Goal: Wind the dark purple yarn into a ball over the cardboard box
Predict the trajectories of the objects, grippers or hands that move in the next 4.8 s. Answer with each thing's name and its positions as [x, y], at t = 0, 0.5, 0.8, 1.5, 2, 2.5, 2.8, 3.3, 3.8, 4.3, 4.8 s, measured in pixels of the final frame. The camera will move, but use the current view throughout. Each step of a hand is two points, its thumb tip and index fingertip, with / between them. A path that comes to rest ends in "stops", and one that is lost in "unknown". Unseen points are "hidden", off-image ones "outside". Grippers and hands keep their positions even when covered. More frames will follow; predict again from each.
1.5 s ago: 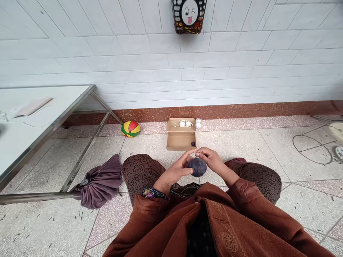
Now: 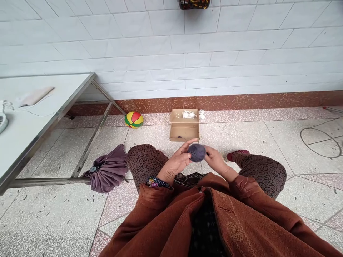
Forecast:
large dark purple yarn ball: [197, 152] [198, 157] [192, 150] [199, 159] [190, 150] [199, 158] [190, 149] [195, 154] [194, 154] [187, 146] [194, 152]
small dark purple yarn ball: [180, 138] [177, 132] [176, 127] [177, 128] [181, 128] [190, 128] [194, 128] [196, 130] [196, 132] [196, 132] [197, 136]
left hand: [193, 154]/[197, 141] [195, 158]/[198, 143] [187, 151]/[194, 141] [197, 160]/[199, 143] [191, 153]/[190, 143] [196, 162]/[201, 147] [191, 153]/[190, 143] [193, 160]/[197, 143] [197, 161]/[194, 143] [188, 150]/[184, 138] [193, 159]/[191, 138]
right hand: [199, 151]/[198, 155] [199, 150]/[199, 152] [199, 153]/[199, 157] [200, 149]/[202, 152] [195, 162]/[195, 164] [202, 150]/[202, 154] [195, 164]/[194, 166] [199, 151]/[199, 155] [197, 152]/[197, 154] [191, 163]/[192, 166] [197, 147]/[197, 151]

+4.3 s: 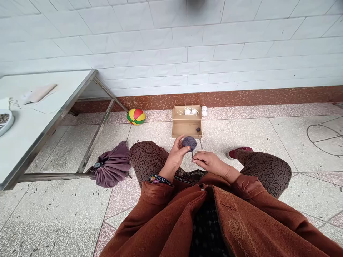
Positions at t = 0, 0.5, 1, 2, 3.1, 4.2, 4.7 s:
large dark purple yarn ball: [189, 143] [196, 149] [198, 151] [193, 144] [197, 150] [199, 149] [195, 148]
left hand: [190, 147]/[186, 135] [196, 156]/[193, 135] [199, 158]/[196, 138] [193, 150]/[191, 134] [200, 157]/[195, 138] [197, 153]/[198, 139] [198, 152]/[195, 142]
right hand: [193, 160]/[194, 163] [199, 145]/[199, 148] [198, 146]/[198, 148] [199, 152]/[199, 156] [201, 152]/[200, 155] [202, 147]/[201, 151] [201, 153]/[200, 155]

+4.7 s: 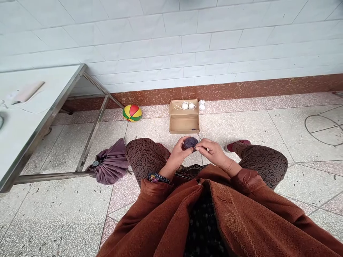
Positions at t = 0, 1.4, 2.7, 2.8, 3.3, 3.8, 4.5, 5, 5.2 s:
large dark purple yarn ball: [190, 144] [197, 151] [189, 145] [189, 144] [198, 151] [189, 145] [187, 145] [198, 153] [192, 146]
small dark purple yarn ball: [193, 130] [187, 130] [182, 130] [182, 130] [178, 130] [174, 130] stops
left hand: [194, 148]/[191, 137] [198, 154]/[197, 139] [193, 149]/[186, 135] [192, 149]/[185, 134] [197, 157]/[197, 138] [193, 151]/[186, 135] [191, 149]/[187, 138] [197, 157]/[196, 141] [193, 150]/[193, 142]
right hand: [196, 149]/[196, 151] [201, 139]/[201, 142] [191, 157]/[192, 161] [191, 160]/[192, 163] [199, 142]/[199, 146] [195, 155]/[194, 157] [192, 160]/[192, 162] [198, 144]/[198, 148] [196, 152]/[196, 156]

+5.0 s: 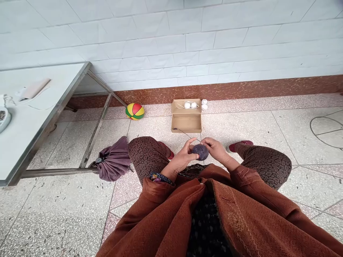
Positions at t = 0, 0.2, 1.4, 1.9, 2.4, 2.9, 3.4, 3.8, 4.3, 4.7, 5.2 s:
large dark purple yarn ball: [200, 152] [194, 146] [193, 147] [195, 146] [197, 149] [193, 144] [199, 149] [195, 144] [196, 149] [200, 154] [199, 155]
left hand: [199, 156]/[198, 140] [195, 149]/[195, 141] [197, 152]/[195, 143] [196, 149]/[195, 141] [200, 153]/[199, 142] [194, 147]/[192, 139] [199, 153]/[198, 140] [194, 148]/[194, 140] [199, 153]/[199, 143] [201, 155]/[203, 145] [200, 156]/[202, 141]
right hand: [200, 144]/[200, 147] [198, 152]/[198, 155] [198, 147]/[197, 150] [198, 148]/[198, 152] [200, 142]/[199, 145] [194, 157]/[195, 160] [201, 138]/[201, 141] [197, 150]/[195, 151] [198, 146]/[199, 148] [201, 142]/[202, 146] [200, 143]/[201, 147]

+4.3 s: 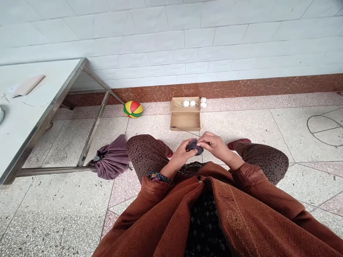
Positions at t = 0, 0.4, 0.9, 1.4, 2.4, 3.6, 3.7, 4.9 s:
small dark purple yarn ball: [174, 127] [174, 127] [174, 127] [174, 127] [174, 127] [174, 127] [174, 127] [185, 126]
left hand: [198, 151]/[198, 141] [199, 153]/[202, 143] [198, 154]/[201, 139] [193, 148]/[197, 137] [196, 151]/[197, 144] [191, 142]/[193, 134] [190, 142]/[192, 133] [202, 157]/[201, 144]

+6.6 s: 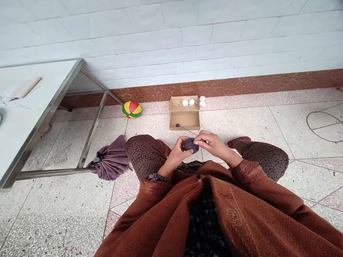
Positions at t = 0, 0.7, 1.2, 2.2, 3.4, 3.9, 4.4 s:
large dark purple yarn ball: [191, 146] [189, 143] [187, 141] [186, 142] [196, 151] [189, 144] [189, 144]
left hand: [195, 151]/[190, 140] [193, 149]/[188, 139] [188, 145]/[185, 137] [190, 146]/[185, 137] [198, 156]/[195, 146] [192, 147]/[187, 139] [188, 147]/[188, 139]
right hand: [194, 143]/[195, 146] [192, 149]/[192, 150] [194, 149]/[194, 152] [193, 155]/[193, 156] [197, 143]/[196, 145] [194, 156]/[193, 158] [197, 146]/[196, 150]

